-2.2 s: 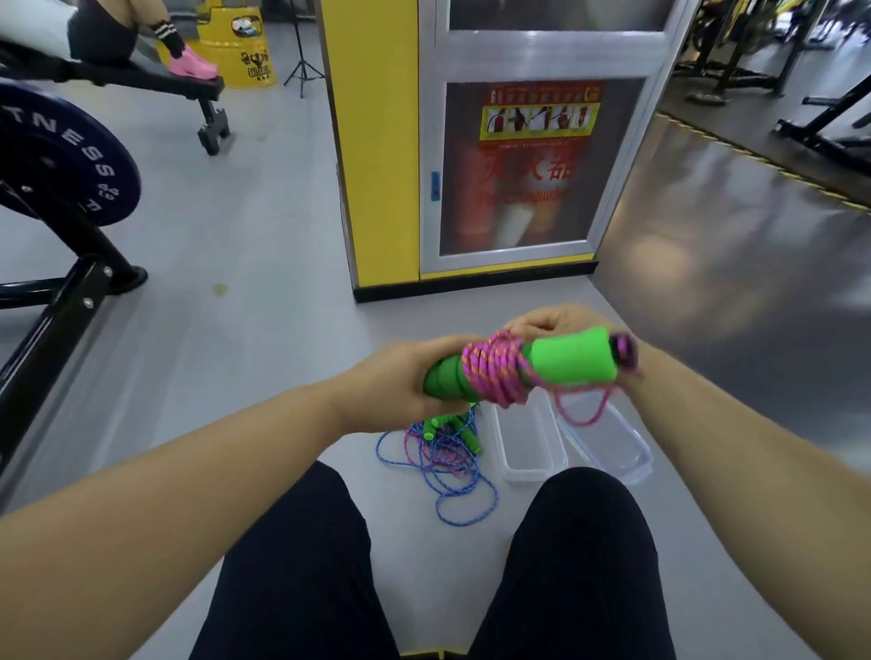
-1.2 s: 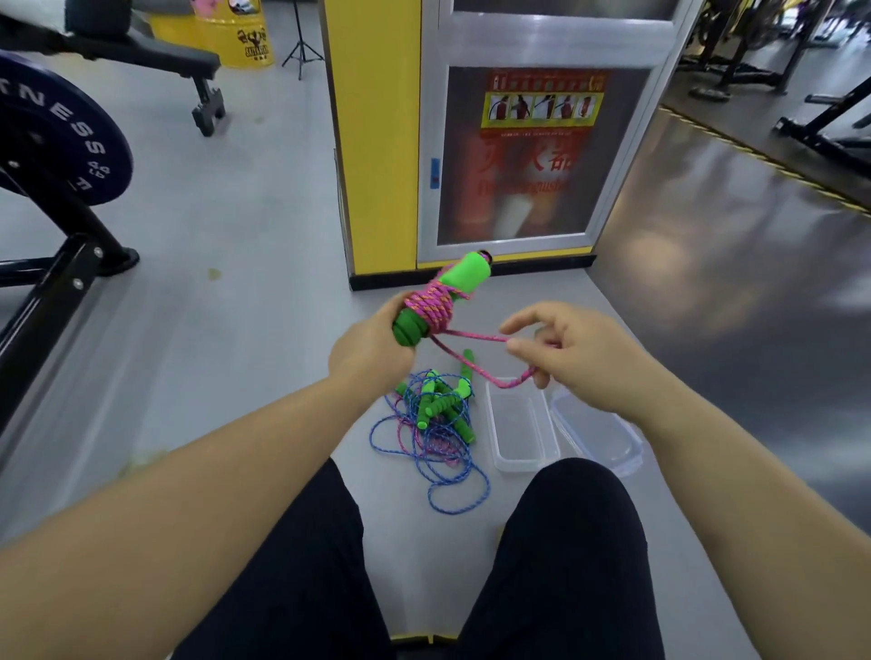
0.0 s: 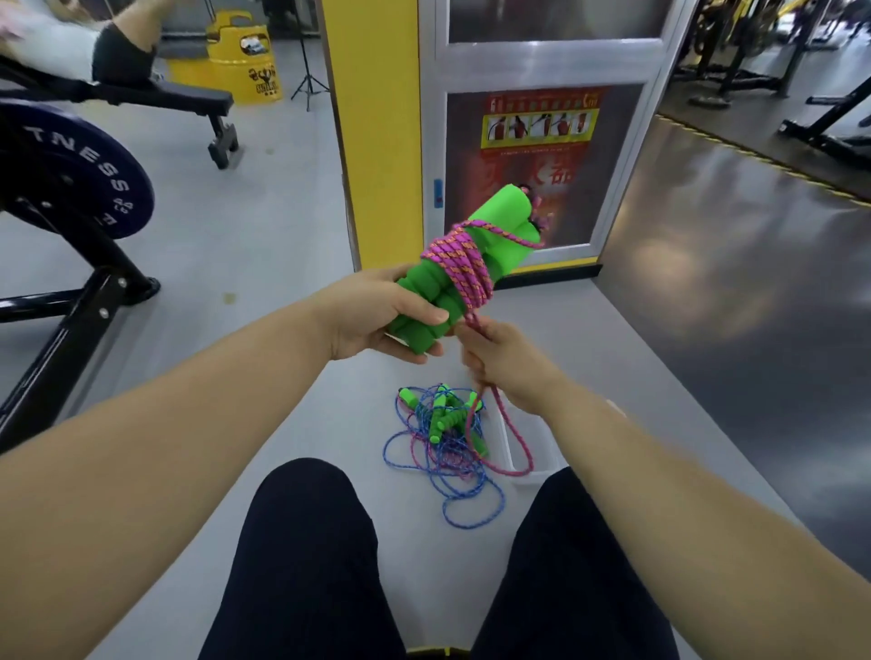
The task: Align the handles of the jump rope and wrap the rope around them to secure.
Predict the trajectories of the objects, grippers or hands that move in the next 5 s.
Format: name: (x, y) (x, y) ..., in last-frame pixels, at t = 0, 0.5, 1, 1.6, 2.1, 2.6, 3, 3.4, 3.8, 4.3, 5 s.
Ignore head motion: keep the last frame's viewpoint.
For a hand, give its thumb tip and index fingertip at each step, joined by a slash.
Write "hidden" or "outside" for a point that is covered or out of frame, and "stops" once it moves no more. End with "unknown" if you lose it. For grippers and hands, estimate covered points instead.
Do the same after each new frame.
pink jump rope with green handles: (461, 265) (462, 381) (516, 430) (494, 404) (467, 393) (471, 386) (468, 379) (462, 387) (465, 388) (472, 381) (474, 389)
left hand: (446, 324)/(454, 295) (439, 394)/(454, 369) (468, 427)/(493, 392) (448, 366)/(444, 317) (484, 386)/(479, 365) (483, 383)/(485, 366) (491, 369)/(481, 355) (482, 384)/(475, 358) (477, 382)/(477, 359) (482, 373)/(483, 352) (485, 372)/(486, 354)
right hand: (454, 330)/(444, 343) (462, 393)/(471, 388) (495, 381)/(483, 382) (493, 362)/(491, 352) (491, 362)/(482, 356) (509, 367)/(499, 355) (505, 363)/(494, 359) (480, 374)/(482, 362) (491, 369)/(490, 371) (496, 357)/(490, 352) (499, 368)/(499, 371)

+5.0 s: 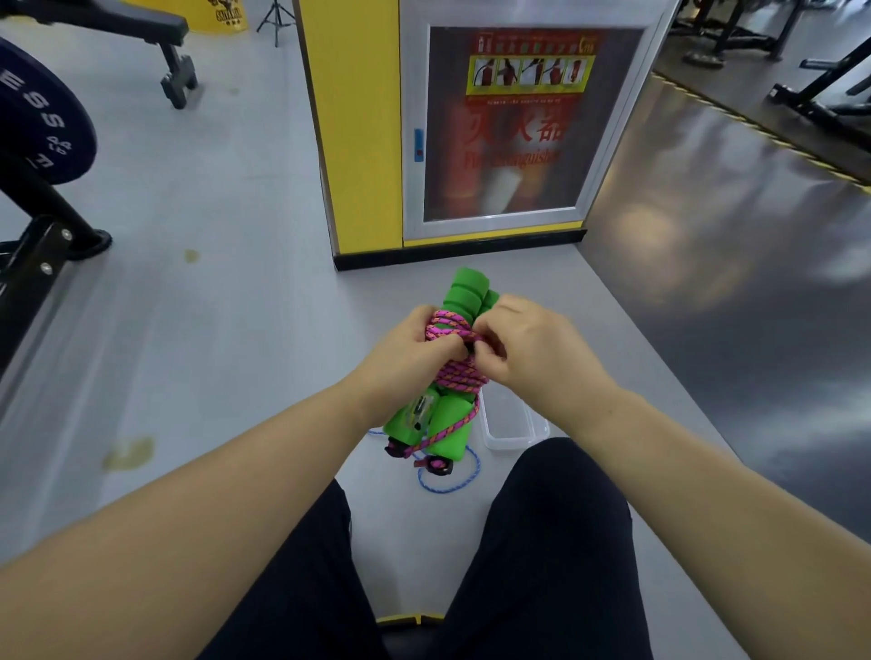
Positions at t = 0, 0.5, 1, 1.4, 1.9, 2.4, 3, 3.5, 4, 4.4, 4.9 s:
pink jump rope with green handles: (452, 362) (464, 367) (465, 356) (471, 369) (473, 345) (472, 351) (475, 351) (473, 362) (467, 382) (470, 395) (470, 396)
left hand: (464, 343)/(466, 324) (480, 345)/(473, 332) (486, 326)/(470, 314) (492, 332)/(481, 329) (484, 305)/(470, 303) (489, 314)/(472, 309) (490, 311)/(473, 307) (484, 311)/(475, 319) (492, 341)/(472, 342) (497, 374)/(484, 364) (494, 378)/(482, 365)
right hand: (479, 339)/(479, 343) (476, 343)/(474, 354) (488, 325)/(491, 305) (493, 336)/(495, 317) (495, 309)/(511, 315) (497, 321)/(499, 323) (503, 320)/(500, 314) (500, 335)/(481, 330) (484, 366)/(479, 364) (492, 380)/(494, 383) (489, 393)/(484, 385)

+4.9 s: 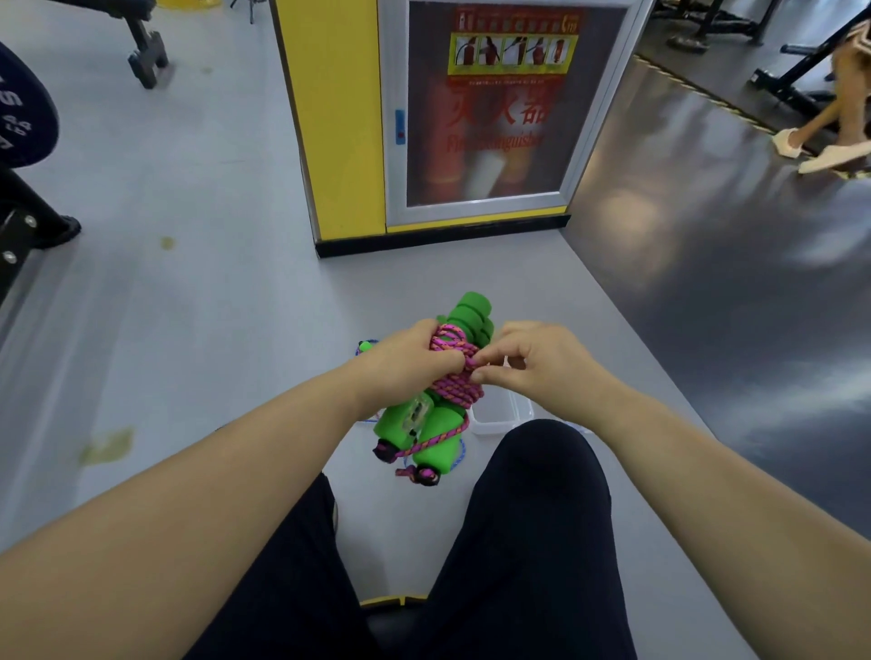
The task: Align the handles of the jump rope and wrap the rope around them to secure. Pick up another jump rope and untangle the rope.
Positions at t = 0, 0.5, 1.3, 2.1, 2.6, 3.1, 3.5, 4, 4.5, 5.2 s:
pink jump rope with green handles: (449, 378) (451, 370) (464, 360) (460, 355) (478, 360) (453, 366) (480, 355) (412, 382) (408, 390) (343, 436)
left hand: (472, 360)/(461, 347) (470, 350)/(458, 316) (474, 333)/(461, 308) (470, 338)/(468, 326) (482, 314)/(490, 333) (440, 328)/(451, 346) (446, 321)/(473, 359) (415, 338)/(427, 347) (408, 370)/(409, 379) (341, 436)/(342, 443)
right hand: (468, 375)/(463, 367) (469, 371)/(473, 368) (485, 344)/(496, 351) (521, 345)/(510, 319) (489, 341)/(495, 340) (484, 430)/(466, 333) (468, 362)/(465, 336) (415, 377)/(416, 357) (415, 372)/(404, 381) (355, 441)/(348, 442)

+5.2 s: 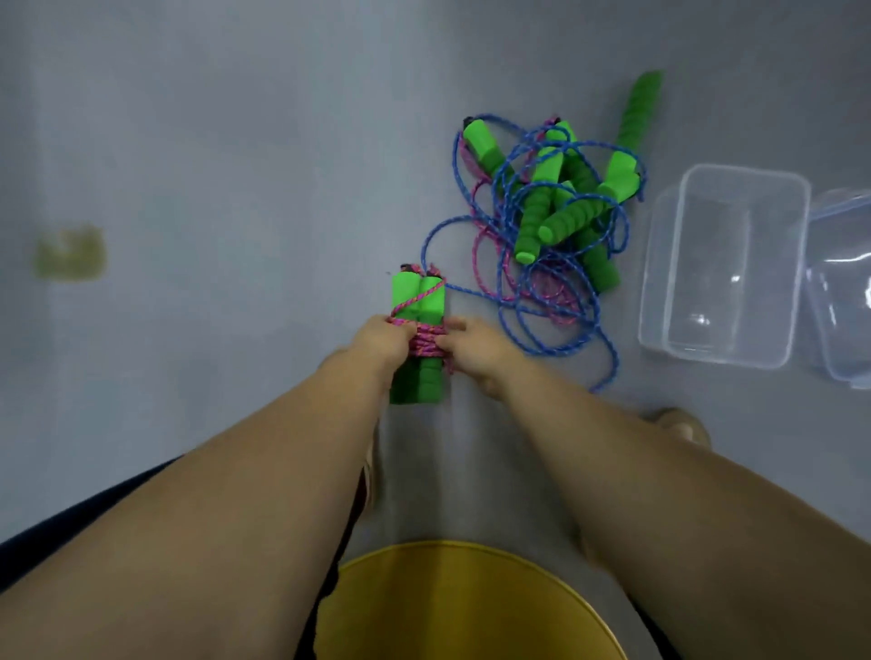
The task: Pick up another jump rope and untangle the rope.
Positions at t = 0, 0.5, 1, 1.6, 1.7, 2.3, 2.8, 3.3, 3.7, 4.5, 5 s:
pink jump rope with green handles: (419, 336) (382, 269) hidden hidden hidden hidden hidden hidden hidden hidden hidden
blue jump rope with green handles: (572, 238) (572, 238) (572, 214) hidden hidden hidden hidden hidden hidden hidden hidden
left hand: (416, 328)/(415, 333) (379, 278)/(367, 277) (481, 233)/(488, 243) (824, 81)/(791, 168) outside (558, 252)/(511, 192) (629, 187)/(618, 231) outside/(854, 390) unknown
right hand: (439, 346)/(426, 339) (433, 275)/(443, 266) (550, 230)/(544, 234) (856, 225)/(851, 244) outside unknown

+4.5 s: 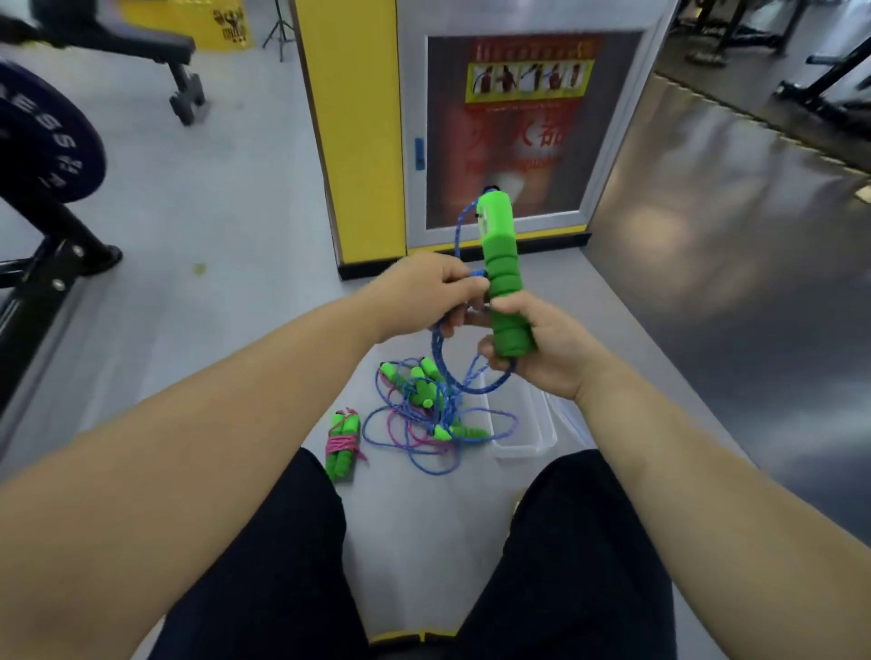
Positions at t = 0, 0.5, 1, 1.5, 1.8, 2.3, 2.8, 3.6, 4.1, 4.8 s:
blue jump rope with green handles: (490, 293) (568, 248) (462, 332) (498, 298) (510, 249) (492, 335) (543, 220) (518, 234) (482, 331) (512, 278)
left hand: (485, 279)/(478, 309) (400, 370)/(394, 397) (427, 247)/(441, 274) (401, 309)/(415, 315) (470, 446)/(467, 450) (478, 333)/(458, 350) (388, 332)/(398, 328) (487, 372)/(483, 358) (442, 257)/(456, 265) (483, 339)/(476, 307)
right hand: (490, 304)/(475, 299) (564, 218)/(574, 227) (452, 337)/(456, 333) (490, 283)/(494, 290) (533, 196)/(536, 199) (493, 326)/(478, 318) (548, 168)/(563, 173) (538, 142)/(537, 155) (478, 369)/(466, 339) (511, 264)/(512, 259)

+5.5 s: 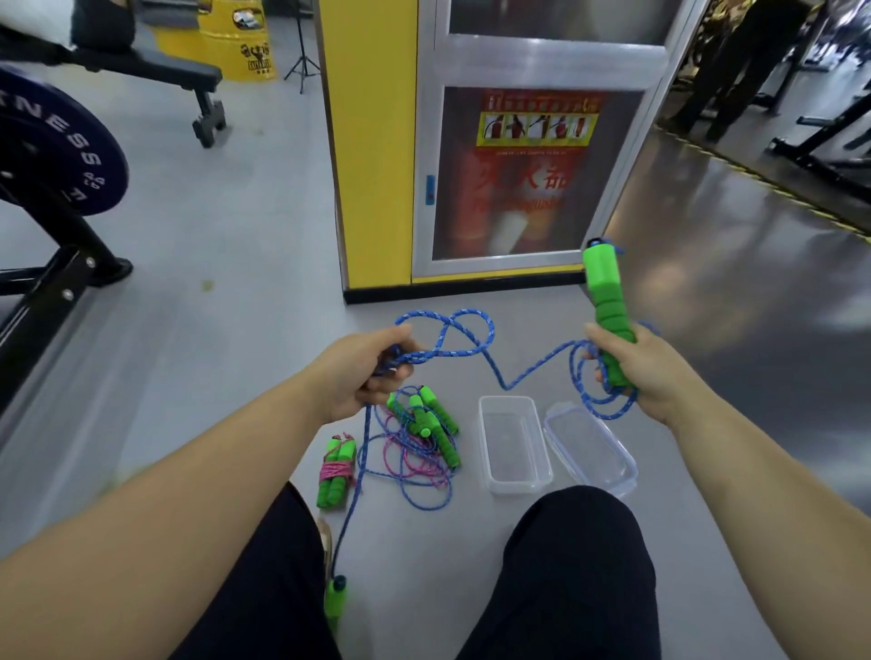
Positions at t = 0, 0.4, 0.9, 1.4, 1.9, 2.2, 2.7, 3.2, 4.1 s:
blue jump rope with green handles: (558, 347) (506, 374) (486, 393) (483, 423) (477, 425) (472, 437) (488, 438) (485, 424) (495, 417)
left hand: (409, 329)/(420, 355) (405, 315)/(429, 358) (444, 335)/(434, 362) (416, 378)/(427, 399) (436, 373)/(432, 388) (431, 396)/(432, 394) (464, 426)/(477, 407) (464, 419)/(466, 410) (361, 402)/(351, 410)
right hand: (582, 326)/(589, 336) (547, 387)/(536, 373) (496, 415)/(496, 401) (498, 393)/(485, 408) (477, 406)/(488, 429) (477, 417)/(479, 446) (482, 395)/(481, 400) (477, 384)/(477, 377) (641, 360)/(645, 387)

